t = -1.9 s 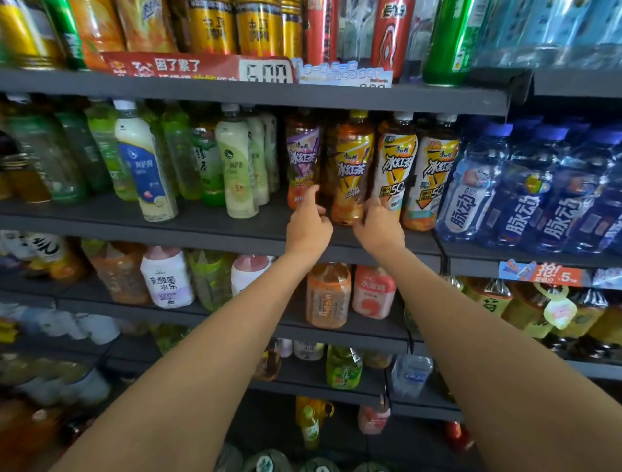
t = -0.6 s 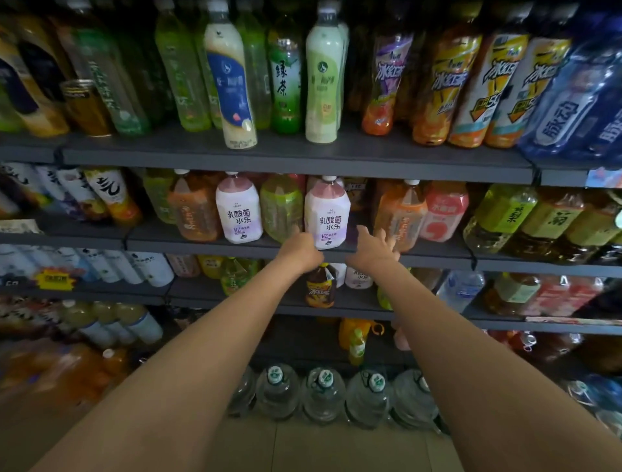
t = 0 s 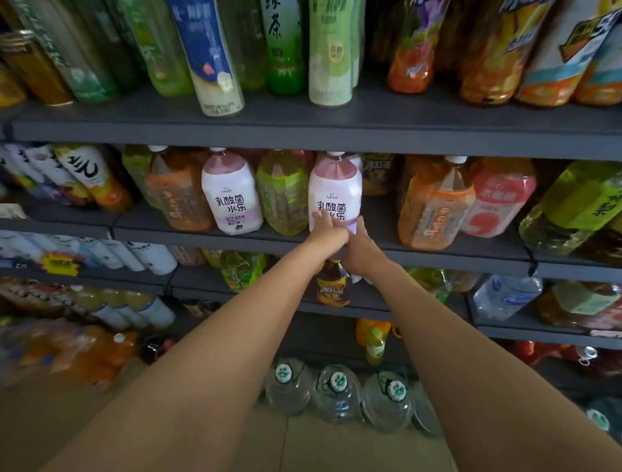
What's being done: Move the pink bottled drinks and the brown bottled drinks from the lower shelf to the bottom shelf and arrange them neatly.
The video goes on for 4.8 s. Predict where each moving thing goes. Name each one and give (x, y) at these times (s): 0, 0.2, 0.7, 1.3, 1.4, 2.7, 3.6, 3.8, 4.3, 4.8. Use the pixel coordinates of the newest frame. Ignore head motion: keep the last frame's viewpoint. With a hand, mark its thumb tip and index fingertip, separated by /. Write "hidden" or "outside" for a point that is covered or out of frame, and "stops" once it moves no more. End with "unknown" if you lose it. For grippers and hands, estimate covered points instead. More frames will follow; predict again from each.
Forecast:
pink drink bottle with white label: (335, 197) (335, 194) (334, 198) (266, 278) (235, 289) (149, 357) (290, 276) (294, 269) (300, 257) (317, 249)
left hand: (336, 225)/(321, 208) (329, 235)/(322, 209) (297, 224)/(296, 193) (255, 287)/(266, 246) (221, 284)/(228, 252) (139, 334)/(137, 322) (276, 287)/(274, 261) (278, 287)/(277, 260) (279, 296)/(287, 265) (294, 290)/(303, 267)
right hand: (343, 257)/(329, 218) (352, 240)/(348, 215) (310, 196)/(363, 165) (246, 290)/(278, 245) (215, 306)/(247, 255) (140, 378)/(168, 314) (279, 281)/(299, 265) (284, 274)/(303, 256) (292, 305)/(293, 283) (299, 295)/(303, 272)

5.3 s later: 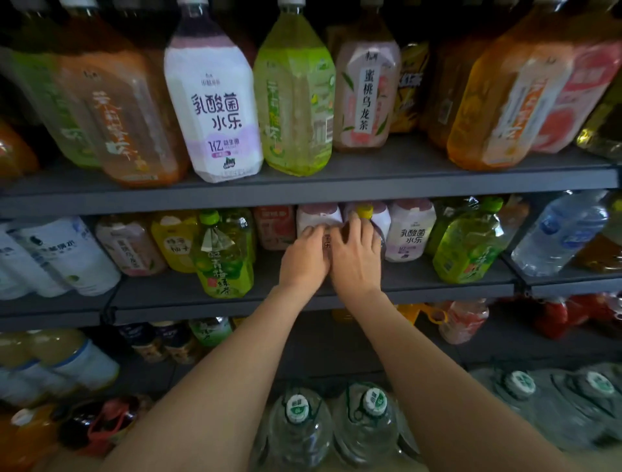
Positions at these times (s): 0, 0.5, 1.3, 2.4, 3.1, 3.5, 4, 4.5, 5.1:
pink drink bottle with white label: (214, 100) (214, 100) (211, 106) (297, 262) (310, 252) (310, 251) (322, 250) (322, 250) (316, 239)
brown iced tea bottle with yellow cap: (362, 238) (362, 238) (362, 238) (362, 238) (359, 247) (357, 248) (372, 259) (370, 262) (384, 289)
left hand: (325, 240)/(326, 225) (242, 166)/(238, 143) (208, 143)/(167, 109) (295, 276)/(276, 264) (313, 267)/(288, 264) (320, 266)/(291, 258) (332, 266)/(300, 259) (328, 272)/(303, 275) (377, 328)/(331, 284)
right hand: (338, 263)/(340, 239) (302, 162)/(294, 157) (156, 9)/(203, 11) (296, 235)/(309, 230) (344, 235)/(380, 229) (351, 223)/(370, 223) (369, 229)/(390, 228) (366, 233)/(390, 232) (384, 253)/(411, 255)

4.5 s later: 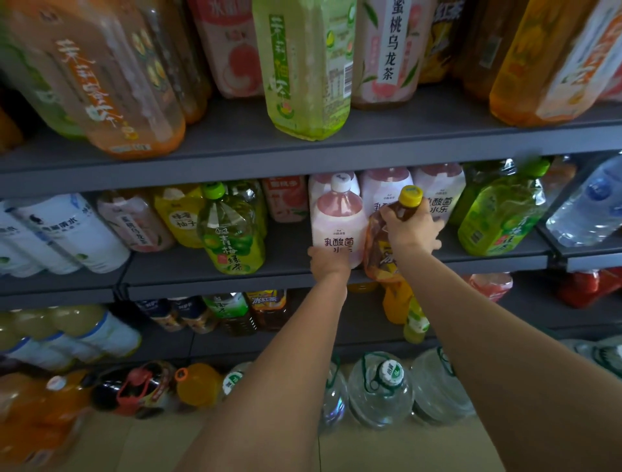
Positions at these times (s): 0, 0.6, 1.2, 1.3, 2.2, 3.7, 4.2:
brown iced tea bottle with yellow cap: (393, 236) (412, 265) hidden hidden outside outside outside
left hand: (345, 247)/(318, 250) (402, 309)/(350, 261) (377, 240)/(286, 148) (321, 202)/(237, 132) (391, 134)/(322, 50) (469, 42)/(434, 60) (440, 76)/(429, 63)
right hand: (390, 204)/(416, 202) (410, 227)/(441, 229) (258, 77)/(334, 100) outside/(287, 52) outside/(404, 37) (506, 14)/(506, 40) (508, 51)/(491, 43)

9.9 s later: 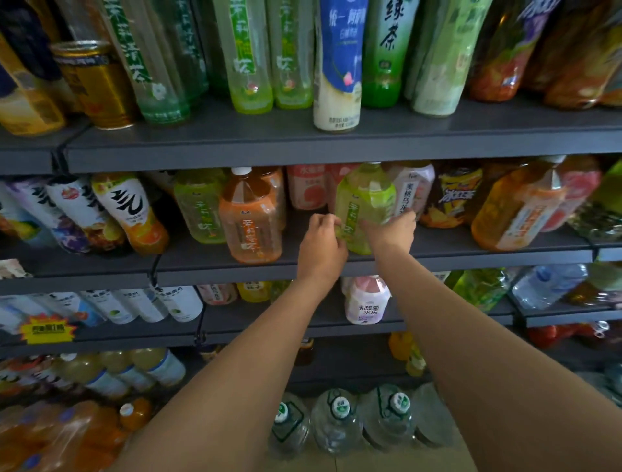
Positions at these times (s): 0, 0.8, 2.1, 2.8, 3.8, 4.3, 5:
large green tea bottle with white cap: (365, 206) (362, 212) (162, 236) (178, 224) (191, 223) stops
left hand: (336, 236)/(339, 221) (326, 244)/(322, 228) (155, 253)/(137, 226) (169, 237)/(154, 214) (185, 253)/(166, 223) (192, 251)/(168, 222) (194, 252)/(170, 228)
right hand: (361, 212)/(400, 212) (351, 218)/(390, 203) (140, 257)/(175, 206) (165, 235)/(199, 220) (183, 237)/(217, 233) (198, 245)/(228, 246) (200, 245)/(221, 253)

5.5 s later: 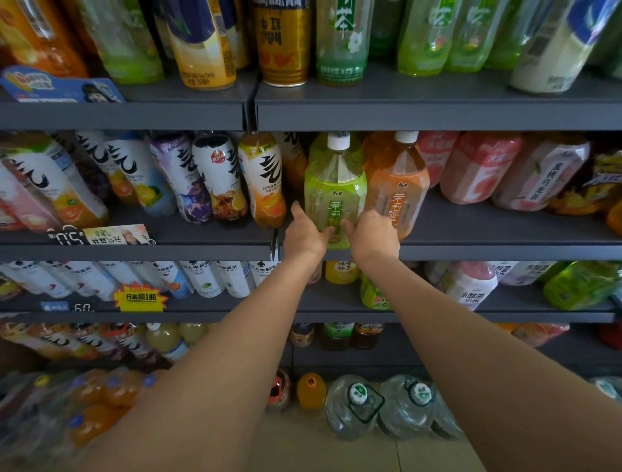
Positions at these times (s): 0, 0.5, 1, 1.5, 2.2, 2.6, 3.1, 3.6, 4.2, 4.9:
left hand: (333, 225)/(295, 199) (324, 222)/(309, 212) (323, 225)/(302, 209) (301, 255)/(290, 241) (357, 273)/(352, 259) (387, 281)/(373, 267) (386, 336)/(356, 294) (420, 335)/(406, 289) (421, 255)/(402, 202) (313, 239)/(287, 205)
right hand: (345, 216)/(359, 224) (342, 214)/(354, 221) (342, 223)/(351, 233) (335, 237)/(344, 255) (438, 277)/(439, 262) (451, 281)/(440, 261) (435, 347)/(429, 291) (454, 345)/(445, 293) (481, 245)/(458, 202) (355, 197)/(325, 171)

